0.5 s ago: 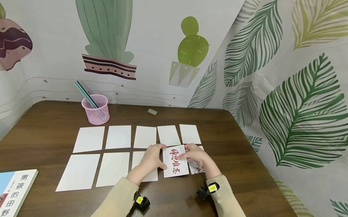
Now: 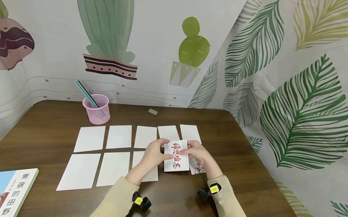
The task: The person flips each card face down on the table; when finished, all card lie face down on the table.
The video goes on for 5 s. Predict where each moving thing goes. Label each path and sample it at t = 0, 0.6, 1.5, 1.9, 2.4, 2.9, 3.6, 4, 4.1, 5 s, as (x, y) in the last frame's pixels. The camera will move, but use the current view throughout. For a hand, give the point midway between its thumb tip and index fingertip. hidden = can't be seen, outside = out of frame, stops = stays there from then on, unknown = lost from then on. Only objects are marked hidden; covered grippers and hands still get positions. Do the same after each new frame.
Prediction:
card with red calligraphy and white back: (176, 156) (175, 150) (171, 151) (174, 150) (175, 156) (174, 162) stops
left hand: (172, 150) (178, 147) (174, 146) (169, 145) (165, 150) (164, 153) (163, 155) (163, 155) (165, 153) (190, 155)
right hand: (179, 150) (177, 144) (175, 143) (180, 142) (182, 145) (182, 151) (181, 153) (183, 152) (184, 150) (207, 151)

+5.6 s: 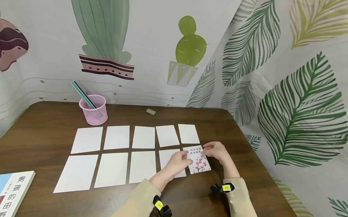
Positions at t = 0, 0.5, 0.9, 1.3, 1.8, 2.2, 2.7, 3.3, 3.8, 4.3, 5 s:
card with pink blossoms and white back: (197, 159) (197, 159) (197, 158) (198, 158) (199, 152) (193, 147) (190, 147) (191, 148) (192, 151) (196, 154) (196, 159)
left hand: (192, 157) (191, 158) (191, 158) (191, 158) (189, 151) (193, 147) (192, 144) (187, 147) (186, 150) (184, 149) (187, 157)
right hand: (203, 151) (203, 150) (202, 150) (199, 153) (202, 147) (196, 142) (193, 141) (196, 141) (197, 142) (201, 147) (202, 153)

